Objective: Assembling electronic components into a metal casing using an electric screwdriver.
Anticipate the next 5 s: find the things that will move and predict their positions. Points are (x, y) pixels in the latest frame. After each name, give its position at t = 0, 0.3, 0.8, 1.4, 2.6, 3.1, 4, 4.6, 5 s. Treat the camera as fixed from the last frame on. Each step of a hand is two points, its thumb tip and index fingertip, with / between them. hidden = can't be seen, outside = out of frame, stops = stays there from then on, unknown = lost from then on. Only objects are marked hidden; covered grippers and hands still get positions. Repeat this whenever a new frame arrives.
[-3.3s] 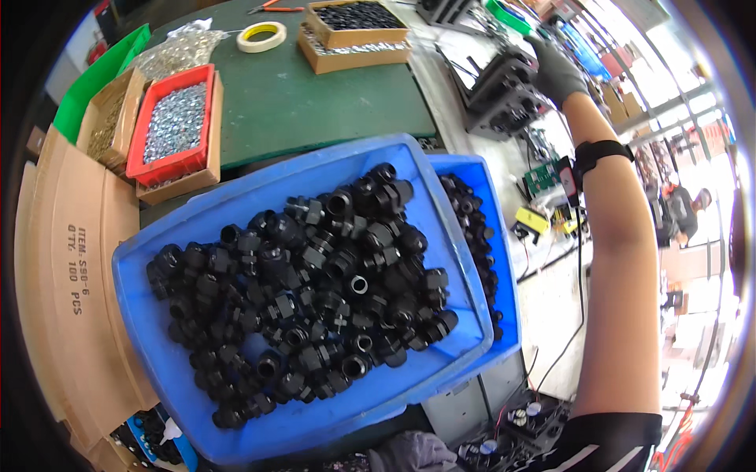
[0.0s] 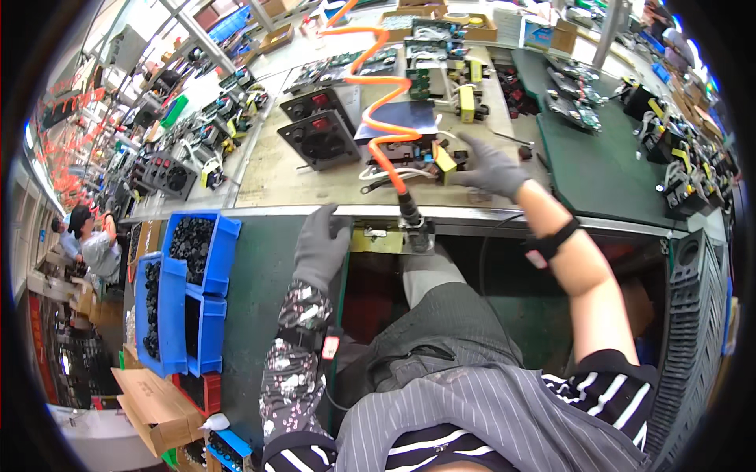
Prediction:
gray vented metal casing panel: hidden hidden hidden hidden (707, 233) (629, 163) (191, 388) (310, 348) (296, 352)
gray vented metal casing panel: hidden hidden hidden hidden hidden hidden (165, 361) (306, 322) (300, 344)
gray vented metal casing panel: hidden hidden hidden hidden hidden hidden hidden (290, 296) (279, 317)
gray vented metal casing panel: hidden hidden hidden hidden hidden hidden (325, 286) (311, 273) (302, 297)
left hand: (345, 230)/(332, 206) (344, 258)/(323, 228) (338, 269)/(310, 219) (326, 256)/(310, 209) (325, 263)/(305, 216) (356, 261)/(312, 221) (194, 424)/(176, 423) (384, 389)/(388, 371) (355, 369)/(335, 347)
right hand: (448, 178)/(462, 137) (425, 171)/(446, 142) (567, 189)/(570, 171) (702, 254)/(705, 249) (732, 242)/(728, 237) (645, 230)/(629, 194) (357, 248)/(343, 250) (339, 249)/(332, 246) (331, 291)/(316, 269)

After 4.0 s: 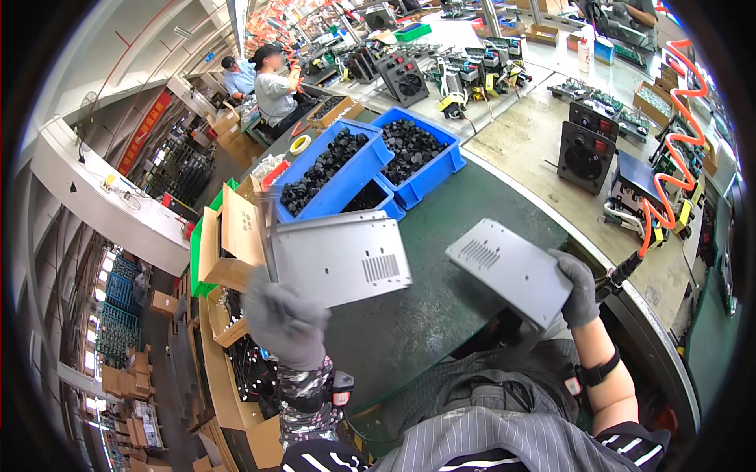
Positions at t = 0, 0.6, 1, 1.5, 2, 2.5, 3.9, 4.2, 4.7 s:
gray vented metal casing panel: (340, 262) (438, 308) (436, 304) (369, 340) (373, 353) (373, 355) (343, 353) (351, 362) (373, 351)
gray vented metal casing panel: (337, 218) (455, 286) (443, 300) (422, 324) (422, 324) (418, 325) (402, 336) (401, 334) (417, 319)
gray vented metal casing panel: hidden (494, 268) (485, 272) (473, 277) (460, 282) stops
gray vented metal casing panel: (510, 271) (501, 254) (482, 265) (477, 276) (526, 232) (496, 271) (462, 274) (488, 261) (508, 244)
left hand: (311, 295)/(282, 278) (464, 388)/(479, 377) (469, 355)/(473, 326) (356, 362)/(345, 344) (399, 393)/(402, 370) (422, 397)/(390, 364) (400, 368)/(368, 342) (396, 406)/(362, 376) (425, 393)/(401, 368)
right hand: (563, 264)/(544, 256) (541, 252)/(533, 244) (511, 279)/(512, 252) (522, 311)/(499, 281) (569, 256)/(550, 227) (530, 307)/(522, 285) (510, 296)/(501, 260) (533, 296)/(516, 258) (516, 317)/(519, 254)

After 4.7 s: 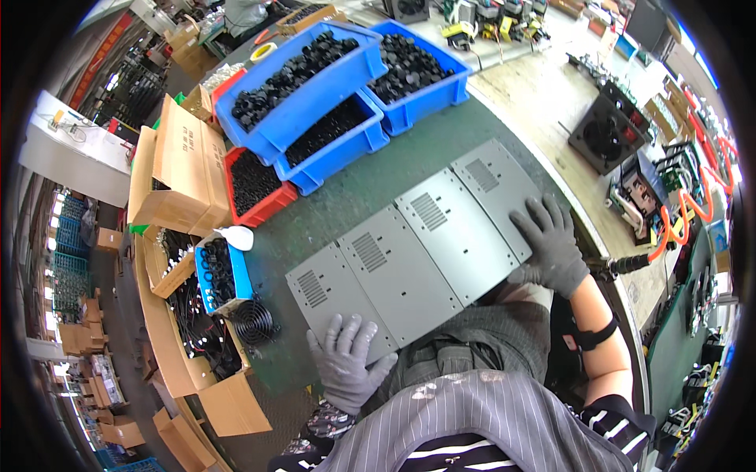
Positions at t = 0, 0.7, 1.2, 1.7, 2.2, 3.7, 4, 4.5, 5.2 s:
blue bin of black cable glands: (301, 87) (286, 87) (279, 77) (289, 74) stops
handful of black rubber feet: hidden hidden hidden hidden hidden (397, 68) (413, 60) (424, 53) (390, 257)
left hand: (397, 357)/(370, 327) (407, 323)/(410, 303) (399, 337)/(401, 317) (379, 371)/(371, 337) (383, 370)/(365, 331) (382, 368)/(363, 335) (383, 367)/(365, 333) (382, 365)/(368, 330) (380, 339)/(336, 289)
right hand: (506, 283)/(517, 213) (320, 101)/(326, 78) (312, 78)/(312, 54) (411, 97)/(426, 61) (387, 102)/(403, 70) (391, 76)/(391, 70) (401, 57)/(402, 53) (413, 47)/(410, 42) (397, 273)/(390, 267)

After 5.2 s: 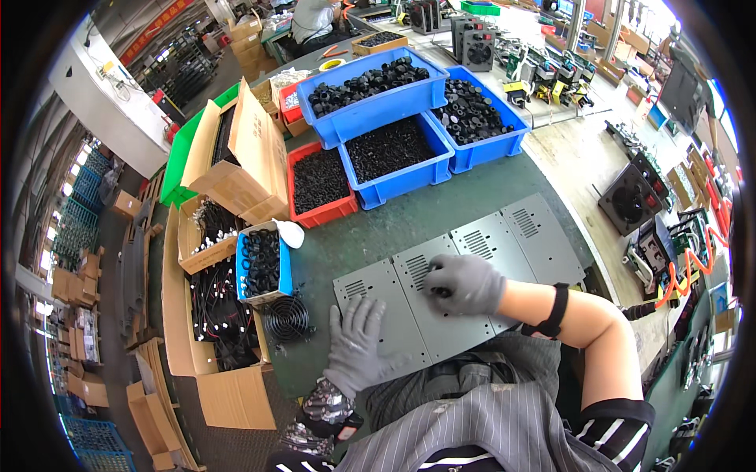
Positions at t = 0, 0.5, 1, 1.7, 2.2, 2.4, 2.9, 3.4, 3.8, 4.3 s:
handful of small black screws: hidden hidden hidden hidden hidden hidden (310, 170) (309, 157) (321, 234) (386, 307)
power screwdriver with orange coiled hose: (638, 312) (638, 312) (638, 312) (638, 312) (638, 312) (638, 312) (638, 312) (619, 322) (648, 311) (592, 283)
left hand: (408, 358)/(376, 303) (424, 329)/(399, 256) (425, 312)/(418, 261) (323, 210)/(313, 189) (328, 174)/(312, 173) (322, 185)/(313, 180) (310, 154)/(312, 159) (302, 144)/(313, 134) (316, 221)/(331, 205) (377, 294)/(395, 279)
right hand: (440, 297)/(433, 290) (454, 323)/(438, 264) (495, 295)/(498, 231) (503, 290)/(501, 239) (513, 279)/(518, 230) (537, 264)/(543, 224) (585, 339)/(585, 343) (586, 323)/(593, 315) (625, 318)/(641, 303) (594, 295)/(594, 245)

